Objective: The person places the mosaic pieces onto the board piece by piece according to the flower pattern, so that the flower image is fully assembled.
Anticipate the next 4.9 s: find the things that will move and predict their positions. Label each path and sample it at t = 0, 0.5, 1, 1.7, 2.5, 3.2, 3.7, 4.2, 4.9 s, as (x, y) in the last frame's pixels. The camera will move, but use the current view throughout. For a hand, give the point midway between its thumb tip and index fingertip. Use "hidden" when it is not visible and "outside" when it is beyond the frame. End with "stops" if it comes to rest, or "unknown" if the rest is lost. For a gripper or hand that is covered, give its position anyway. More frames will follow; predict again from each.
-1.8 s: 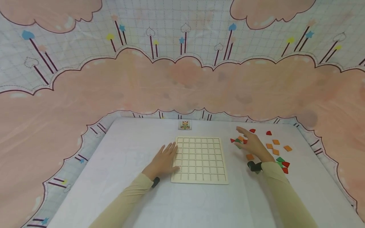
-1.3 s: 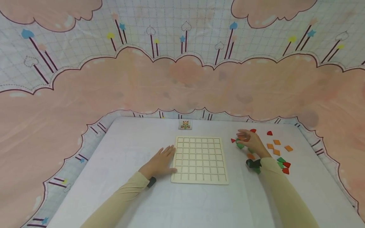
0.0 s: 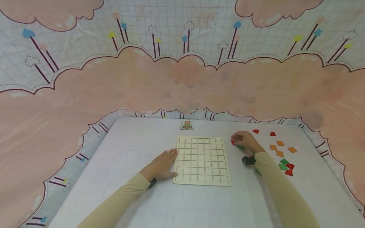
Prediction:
red triangle mosaic piece: (233, 143) (231, 144) (231, 144) (230, 141) (208, 138) (201, 142) stops
right hand: (228, 141) (228, 143) (227, 145) (226, 143) (204, 140) (197, 143) stops

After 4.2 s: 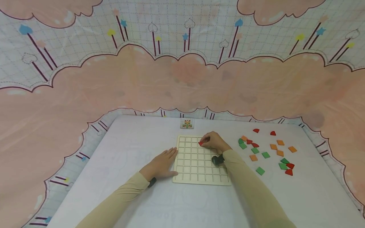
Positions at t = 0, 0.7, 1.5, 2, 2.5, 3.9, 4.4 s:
right hand: (198, 144) (198, 144) (215, 139) (244, 137) (254, 139) (250, 143) (251, 144)

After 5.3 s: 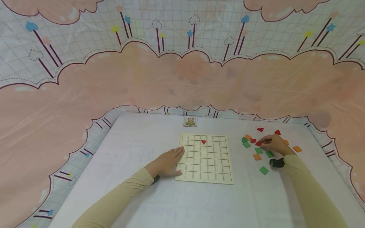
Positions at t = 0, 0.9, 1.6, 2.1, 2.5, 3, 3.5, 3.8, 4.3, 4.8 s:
red fan-shaped mosaic piece: (258, 144) (240, 140) (216, 141) (210, 143) stops
right hand: (254, 145) (236, 142) (213, 142) (208, 143) (208, 143) (208, 144) (207, 144) (208, 143) (221, 137) (243, 134)

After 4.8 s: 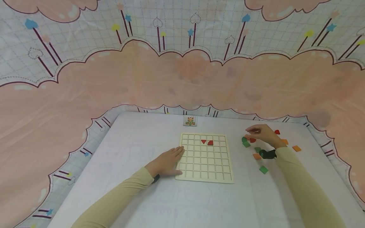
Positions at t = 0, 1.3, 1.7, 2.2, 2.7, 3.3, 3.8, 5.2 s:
right hand: (243, 133) (247, 142) stops

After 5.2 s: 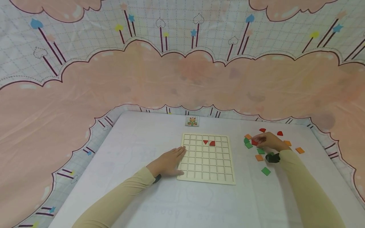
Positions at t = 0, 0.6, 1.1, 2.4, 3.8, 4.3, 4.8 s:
red fan-shaped mosaic piece: (255, 142) (254, 143) (255, 143) (220, 137) (200, 142) stops
right hand: (249, 143) (249, 144) (249, 144) (216, 138) (196, 142) (195, 142) (204, 139)

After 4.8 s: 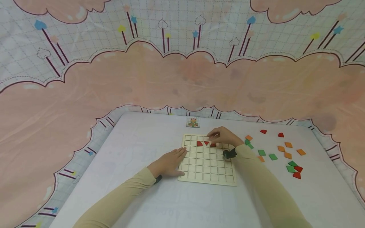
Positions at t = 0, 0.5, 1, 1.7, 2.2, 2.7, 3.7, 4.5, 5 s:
orange square mosaic piece: (261, 159) (261, 159) (261, 159) (261, 159) (261, 159) (260, 159) (259, 158) (226, 146) (215, 147)
right hand: (205, 140) (222, 137) (243, 142) (254, 157) (256, 159) (256, 158) (255, 159) (222, 147) (211, 147)

